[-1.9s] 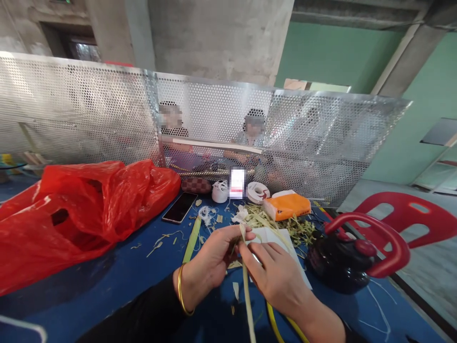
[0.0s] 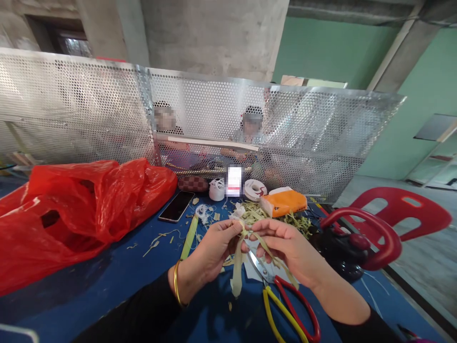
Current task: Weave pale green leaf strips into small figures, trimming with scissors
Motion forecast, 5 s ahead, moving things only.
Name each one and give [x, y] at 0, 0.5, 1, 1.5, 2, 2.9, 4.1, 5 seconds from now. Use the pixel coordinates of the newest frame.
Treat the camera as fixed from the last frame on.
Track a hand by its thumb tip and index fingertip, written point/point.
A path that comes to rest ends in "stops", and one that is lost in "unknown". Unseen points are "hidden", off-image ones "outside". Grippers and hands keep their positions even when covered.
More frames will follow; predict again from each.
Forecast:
pale green woven leaf strip figure: [245, 232] [252, 240] [255, 243] [253, 239] [252, 239] [245, 233] [247, 246] [250, 243]
left hand: [250, 224]/[247, 232] [260, 235]/[257, 245] [263, 242]/[257, 245] [256, 240]/[259, 241] [266, 251]/[258, 244] [254, 239]/[247, 234] [252, 249]/[252, 248] [253, 252]/[250, 247]
right hand: [259, 240]/[254, 232] [259, 232]/[261, 238] [256, 234]/[257, 243] [257, 233]/[257, 240] [255, 231]/[258, 240] [266, 227]/[265, 231] [266, 218]/[266, 223] [260, 224]/[248, 223]

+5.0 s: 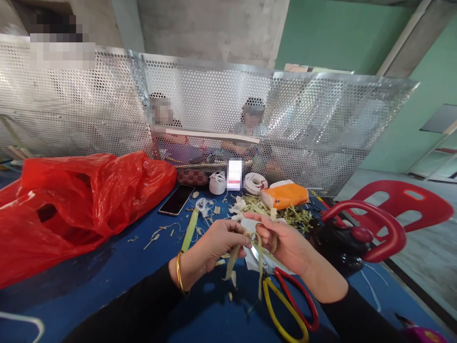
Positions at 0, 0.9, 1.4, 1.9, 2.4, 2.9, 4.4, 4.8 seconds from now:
pale green woven leaf strip figure: [249, 236] [247, 235] [245, 237] [248, 241] [251, 239] [253, 241] [248, 224] [248, 227]
left hand: [252, 244]/[250, 240] [250, 243]/[248, 239] [249, 242]/[249, 239] [254, 252]/[252, 248] [254, 250]/[252, 245] [256, 254]/[254, 248] [254, 228]/[250, 230] [253, 230]/[249, 232]
right hand: [260, 218]/[248, 216] [268, 210]/[259, 206] [257, 225]/[251, 231] [249, 235]/[252, 241] [250, 227]/[256, 233] [253, 221]/[262, 232] [258, 224]/[258, 233] [256, 227]/[259, 238]

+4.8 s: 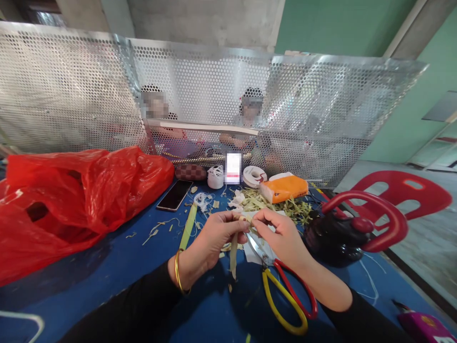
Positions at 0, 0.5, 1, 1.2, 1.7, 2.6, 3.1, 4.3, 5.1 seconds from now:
left hand: [252, 224]/[247, 226] [252, 227]/[248, 229] [254, 230]/[253, 232] [255, 231]/[255, 233] [255, 222]/[250, 227] [258, 226]/[252, 232] [257, 228]/[254, 231] [254, 224]/[249, 232] [253, 218]/[249, 227]
right hand: [254, 220]/[257, 231] [253, 222]/[255, 233] [255, 227]/[260, 234] [257, 227]/[261, 233] [257, 216]/[260, 223] [252, 218]/[248, 217] [255, 216]/[256, 223] [265, 210]/[267, 218] [251, 221]/[248, 219]

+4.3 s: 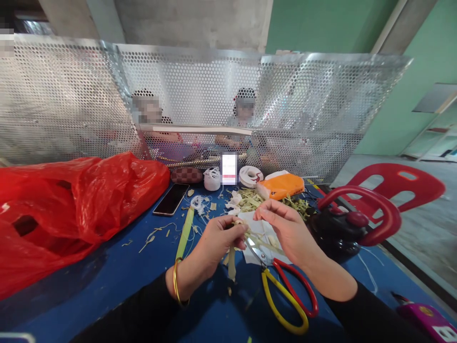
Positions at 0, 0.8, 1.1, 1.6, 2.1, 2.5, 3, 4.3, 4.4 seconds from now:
pale green woven leaf strip figure: [241, 226] [238, 218] [240, 218] [238, 220] [239, 224] [241, 227] [242, 228] [254, 238] [255, 240]
left hand: [250, 225]/[246, 234] [249, 219]/[245, 228] [252, 223]/[248, 221] [253, 225]/[240, 221] [254, 229]/[241, 227] [250, 228]/[248, 228] [249, 230]/[249, 227] [255, 243]/[258, 241] [257, 245]/[260, 249]
right hand: [260, 211]/[263, 218] [247, 223]/[244, 221] [252, 216]/[250, 217] [257, 220]/[250, 224] [254, 222]/[253, 228] [254, 224]/[254, 228] [256, 226]/[258, 230] [256, 213]/[257, 220] [257, 209]/[259, 217]

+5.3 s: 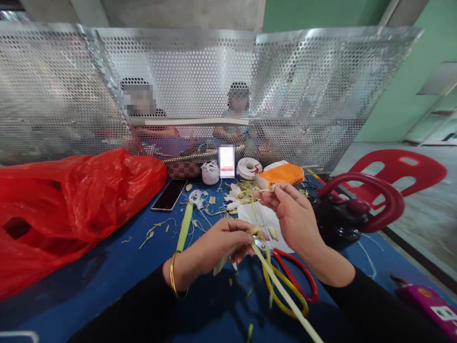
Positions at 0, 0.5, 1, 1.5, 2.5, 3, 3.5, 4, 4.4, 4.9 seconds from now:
pale green woven leaf strip figure: [254, 235] [255, 247] [242, 220] [242, 220] [237, 215] [236, 217] [240, 212] [237, 214] [241, 213] [241, 218]
left hand: [255, 240]/[270, 239] [261, 237]/[269, 249] [244, 213]/[249, 220] [244, 216]/[250, 223] [245, 214]/[241, 206] [243, 211]/[241, 208] [249, 220]/[248, 214] [244, 214]/[237, 215] [249, 218]/[248, 220] [246, 212]/[240, 223]
right hand: [273, 187]/[274, 191] [261, 195]/[263, 198] [247, 225]/[253, 229] [259, 202]/[259, 212] [237, 229]/[248, 243] [242, 229]/[250, 243] [249, 216]/[251, 227] [252, 222]/[257, 233] [254, 209]/[245, 203] [251, 216]/[246, 213]

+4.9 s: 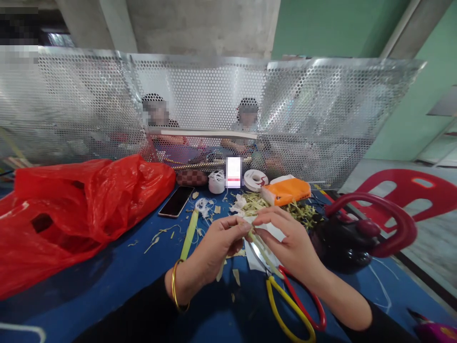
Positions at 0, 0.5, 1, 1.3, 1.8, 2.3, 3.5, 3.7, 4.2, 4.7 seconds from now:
pale green woven leaf strip figure: [249, 230] [251, 233] [253, 235] [252, 238] [255, 241] [258, 244] [249, 228] [250, 232] [252, 233] [252, 227]
left hand: [254, 224]/[248, 235] [258, 233]/[254, 244] [256, 225]/[260, 243] [258, 224]/[262, 247] [262, 231]/[262, 251] [266, 245]/[268, 257] [256, 225]/[251, 240] [257, 226]/[252, 240] [253, 225]/[247, 243] [255, 222]/[249, 237]
right hand: [259, 228]/[254, 225] [263, 226]/[259, 230] [263, 219]/[251, 214] [253, 228]/[256, 239] [254, 232]/[255, 239] [263, 227]/[263, 237] [265, 229]/[264, 231] [258, 234]/[251, 221] [263, 232]/[261, 242] [265, 229]/[263, 228]

